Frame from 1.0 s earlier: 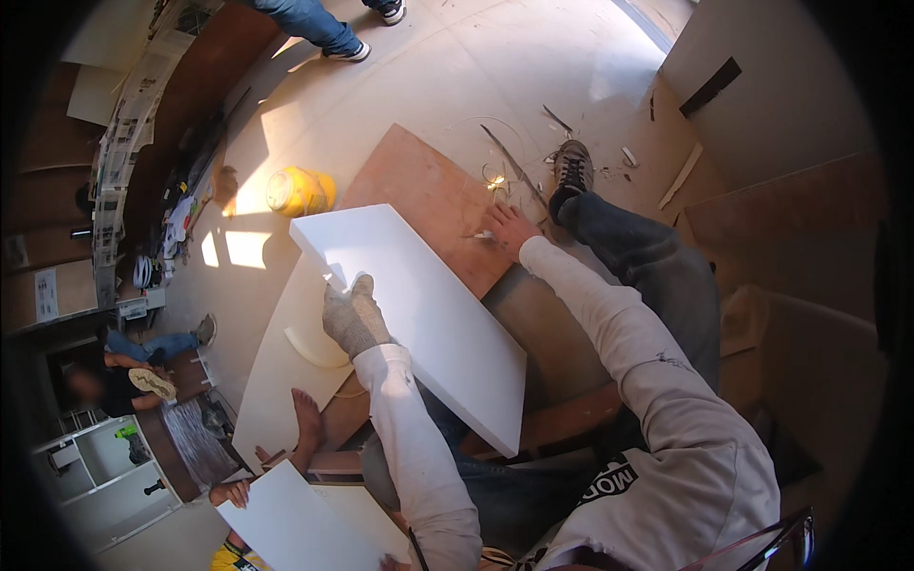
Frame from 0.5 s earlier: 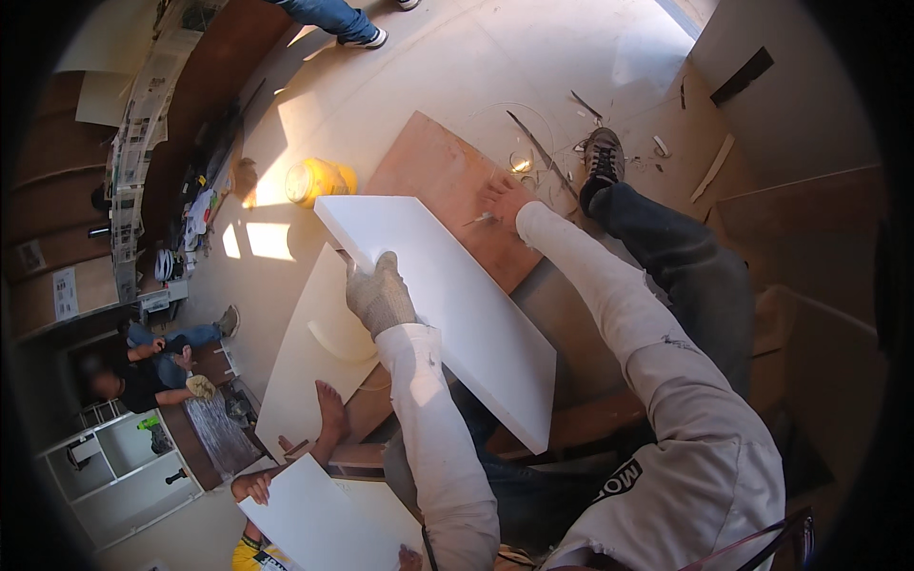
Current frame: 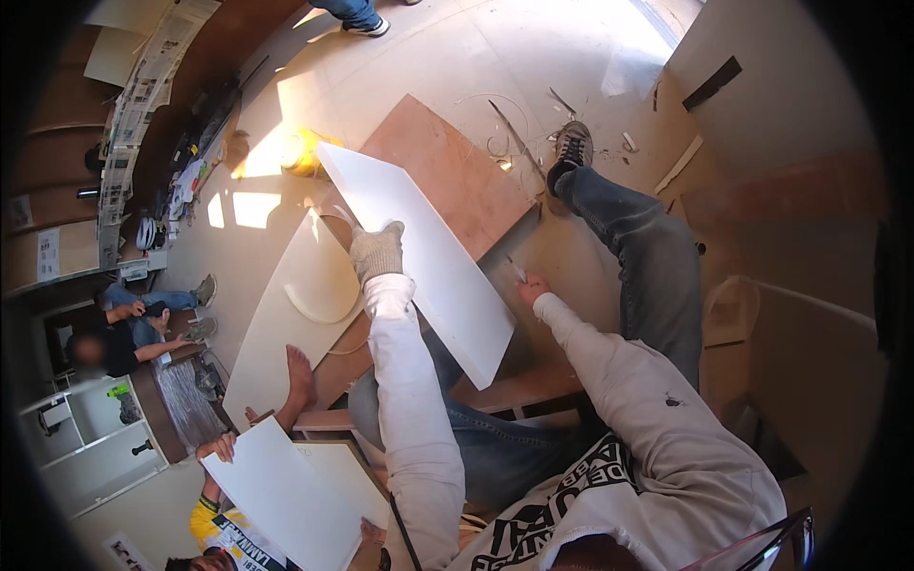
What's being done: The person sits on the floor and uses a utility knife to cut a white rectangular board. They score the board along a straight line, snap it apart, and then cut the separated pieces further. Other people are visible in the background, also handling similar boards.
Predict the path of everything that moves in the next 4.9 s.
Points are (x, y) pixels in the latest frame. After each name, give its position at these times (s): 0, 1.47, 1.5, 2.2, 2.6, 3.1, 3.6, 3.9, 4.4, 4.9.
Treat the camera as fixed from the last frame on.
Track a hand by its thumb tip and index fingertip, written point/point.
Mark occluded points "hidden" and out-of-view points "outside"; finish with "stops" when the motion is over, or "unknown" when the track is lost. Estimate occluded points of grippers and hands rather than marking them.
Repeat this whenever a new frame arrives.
white rectangular board: (424, 257) (422, 237) (422, 237) (426, 243) (422, 237) (419, 230) (419, 230) (417, 233) (418, 234) (422, 239)
utility knife: (517, 270) (509, 169) (510, 169) (522, 222) (451, 207) (406, 173) (405, 172) (405, 177) (417, 186) (443, 213)
left hand: (394, 225)/(376, 232) (397, 208)/(388, 221) (397, 208)/(387, 221) (391, 211)/(368, 211) (385, 194)/(369, 196) (381, 192)/(363, 188) (382, 194)/(364, 192) (382, 197)/(362, 194) (382, 192)/(367, 190) (382, 190)/(367, 186)
right hand: (514, 280)/(517, 276) (501, 178)/(504, 175) (504, 178)/(507, 174) (532, 233)/(537, 224) (454, 213)/(457, 199) (412, 182)/(411, 180) (411, 179)/(411, 179) (410, 184)/(411, 185) (420, 191)/(425, 192) (449, 221)/(457, 220)

